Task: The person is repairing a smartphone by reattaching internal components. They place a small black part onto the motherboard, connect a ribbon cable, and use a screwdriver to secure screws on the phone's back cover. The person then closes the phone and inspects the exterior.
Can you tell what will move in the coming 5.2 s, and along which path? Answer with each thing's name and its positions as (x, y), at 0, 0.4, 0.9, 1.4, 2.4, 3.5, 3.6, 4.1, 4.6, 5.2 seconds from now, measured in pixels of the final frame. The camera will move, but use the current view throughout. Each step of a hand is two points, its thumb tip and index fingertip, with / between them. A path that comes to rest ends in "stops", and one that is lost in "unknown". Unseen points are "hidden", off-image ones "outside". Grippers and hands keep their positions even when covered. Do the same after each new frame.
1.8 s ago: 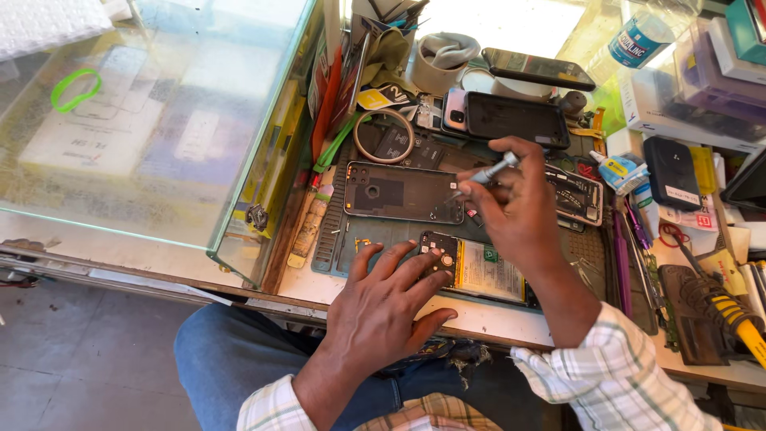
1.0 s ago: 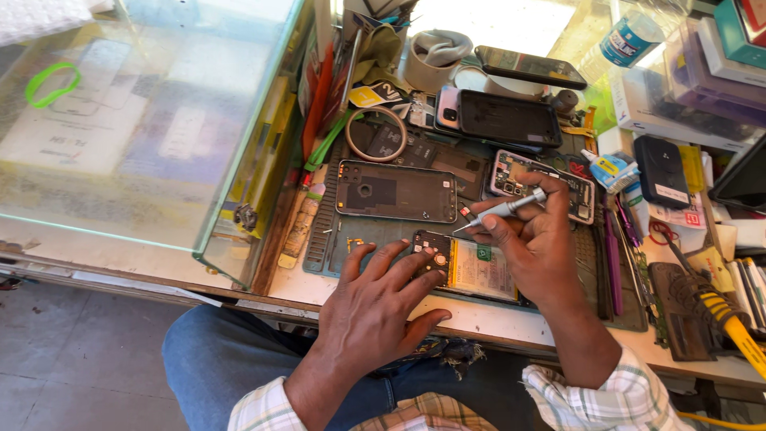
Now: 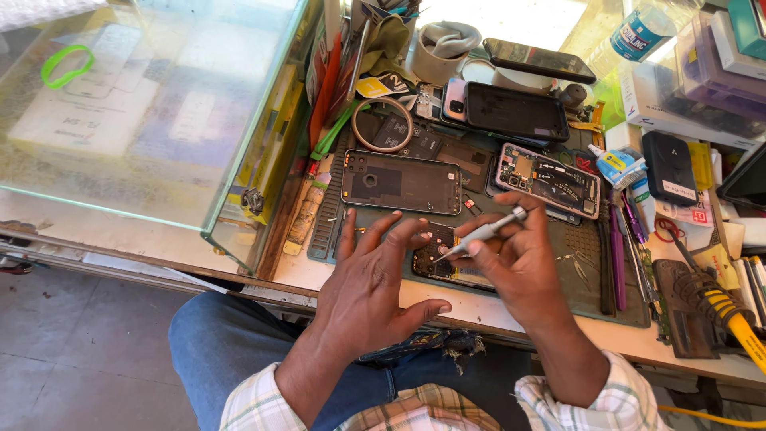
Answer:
silver precision screwdriver: (481, 235) (467, 240) (464, 241) (447, 260) (444, 262) (443, 263) (445, 246) (475, 186) (490, 189) (493, 185)
left hand: (448, 308)/(416, 218) (443, 306)/(413, 218) (442, 303)/(414, 219) (439, 303)/(414, 220) (437, 299)/(407, 202) (430, 292)/(398, 195) (428, 294)/(398, 196) (434, 289)/(410, 204) (435, 291)/(414, 211) (437, 225)/(427, 194)
right hand: (473, 247)/(497, 201) (458, 253)/(478, 209) (455, 255)/(475, 211) (430, 275)/(443, 229) (431, 272)/(441, 226) (425, 280)/(438, 231) (435, 262)/(452, 213) (457, 195)/(481, 162) (476, 193)/(503, 160) (481, 185)/(511, 159)

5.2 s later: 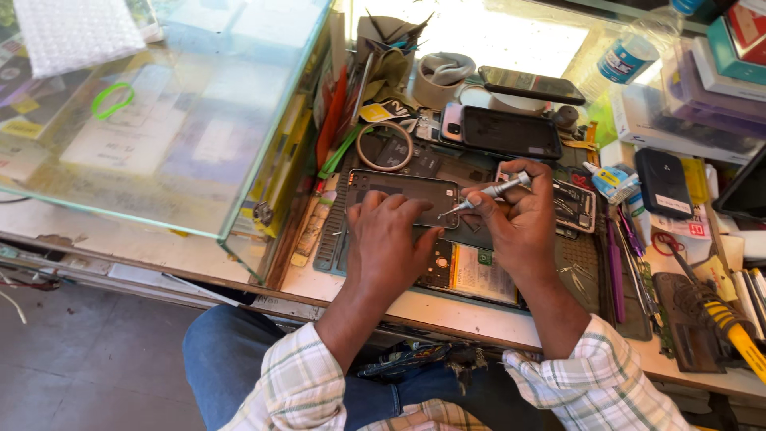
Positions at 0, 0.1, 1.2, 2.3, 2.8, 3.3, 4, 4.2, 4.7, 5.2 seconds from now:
silver precision screwdriver: (488, 194) (489, 193) (489, 186) (491, 189) (489, 191) (464, 206) (449, 211) (446, 215) (451, 210) (447, 207)
left hand: (437, 232)/(427, 203) (441, 227)/(435, 211) (431, 215)/(429, 196) (436, 216)/(439, 212) (434, 224)/(435, 199) (435, 295)/(414, 257) stops
right hand: (477, 194)/(504, 170) (478, 192)/(507, 168) (475, 188)/(502, 162) (476, 190)/(504, 164) (473, 195)/(503, 165) (444, 219)/(464, 171) (438, 229)/(444, 176) (434, 230)/(433, 181) (431, 228)/(435, 178) (430, 226)/(443, 175)

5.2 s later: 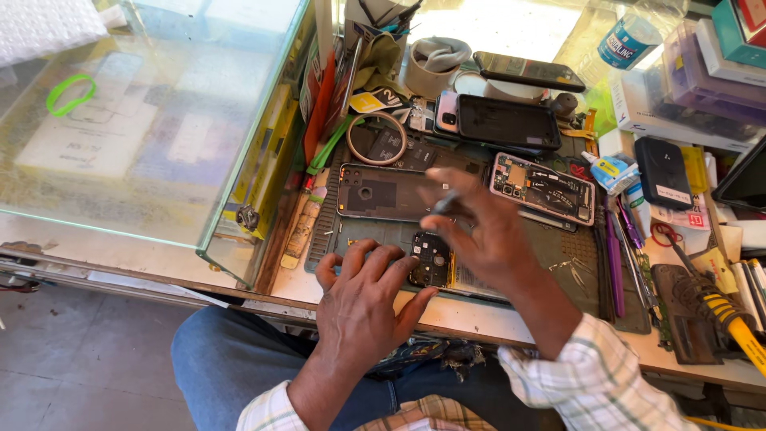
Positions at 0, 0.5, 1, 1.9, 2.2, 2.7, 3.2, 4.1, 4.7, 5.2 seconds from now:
silver precision screwdriver: (444, 207) (457, 200) (476, 186) (474, 187) (472, 187) (454, 195) (464, 195) (457, 202) (501, 209) (484, 211)
left hand: (431, 293)/(409, 262) (430, 292)/(411, 262) (434, 296)/(408, 257) (441, 250)/(419, 211) (425, 243)/(395, 198) (420, 247)/(397, 202) (410, 239)/(411, 204) (410, 241)/(409, 235) (441, 286)/(418, 222) (447, 281)/(431, 235)
right hand: (426, 228)/(439, 174) (445, 211)/(463, 164) (460, 191)/(487, 158) (454, 196)/(481, 157) (453, 198)/(477, 159) (443, 203)/(465, 176) (451, 202)/(477, 171) (449, 212)/(468, 173) (482, 222)/(511, 174) (471, 226)/(487, 179)

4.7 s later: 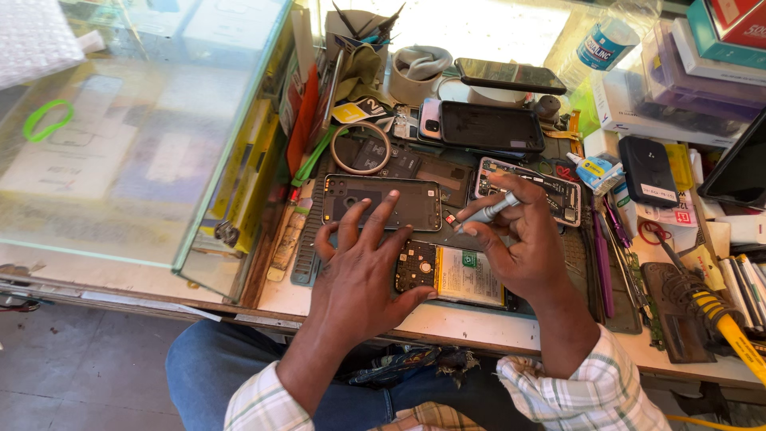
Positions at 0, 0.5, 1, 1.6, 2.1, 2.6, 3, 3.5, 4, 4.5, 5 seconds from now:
silver precision screwdriver: (485, 215) (469, 218) (461, 219) (452, 226) (454, 225) (449, 230) (462, 196) (444, 200) (437, 216) stops
left hand: (428, 295)/(403, 231) (434, 291)/(417, 244) (435, 284)/(417, 261) (434, 290)/(415, 264) (432, 292)/(410, 267) (429, 293)/(415, 265) (426, 280)/(406, 256) (395, 251)/(389, 222) (387, 249)/(391, 241) stops
right hand: (467, 229)/(493, 181) (457, 234)/(469, 186) (450, 237)/(458, 187) (447, 247)/(448, 199) (447, 239)/(449, 195) (441, 243)/(448, 199) (452, 207)/(471, 175) (435, 210)/(452, 184) (434, 226)/(451, 194) stops

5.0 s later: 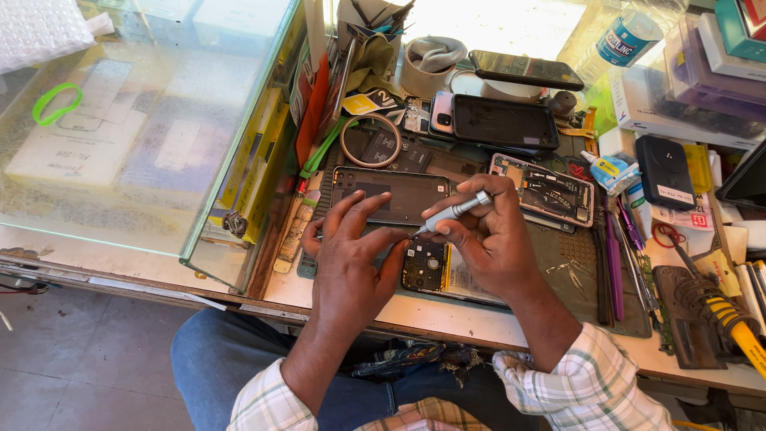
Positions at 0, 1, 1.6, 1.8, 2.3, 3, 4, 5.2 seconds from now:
silver precision screwdriver: (451, 214) (452, 217) (449, 221) (448, 225) (432, 239) (422, 252) (456, 207) (451, 215)
left hand: (401, 248)/(403, 239) (398, 245)/(405, 236) (395, 243)/(409, 227) (385, 239)/(400, 218) (380, 237)/(395, 217) (364, 232)/(372, 188) (382, 239)/(382, 203) (398, 249)/(401, 240)
right hand: (443, 225)/(462, 190) (446, 227)/(463, 192) (441, 235)/(457, 189) (440, 237)/(452, 188) (424, 257)/(424, 208) (413, 268)/(412, 224) (442, 219)/(459, 185) (447, 219)/(466, 188)

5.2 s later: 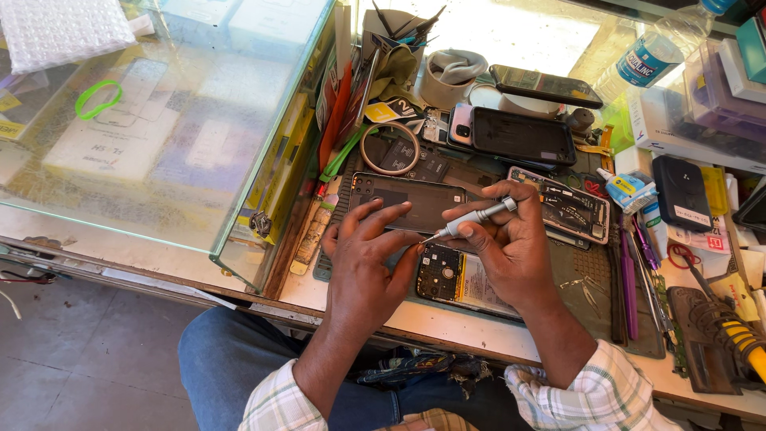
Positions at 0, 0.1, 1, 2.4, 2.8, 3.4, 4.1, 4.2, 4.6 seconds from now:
silver precision screwdriver: (470, 220) (470, 220) (477, 229) (526, 216) (518, 216) (507, 221) (475, 244) (471, 246) (467, 241)
left hand: (415, 251)/(419, 243) (416, 253)/(419, 242) (407, 253)/(418, 223) (385, 220)/(369, 165) (387, 221)/(361, 162) (389, 216)/(370, 161) (387, 219)/(371, 164) stops
right hand: (466, 224)/(486, 194) (464, 225)/(485, 194) (461, 244)/(486, 197) (518, 223)/(560, 185) (510, 227)/(550, 186) (500, 232)/(534, 190) (467, 257)/(488, 217) (462, 258)/(482, 218) (458, 254)/(479, 214)

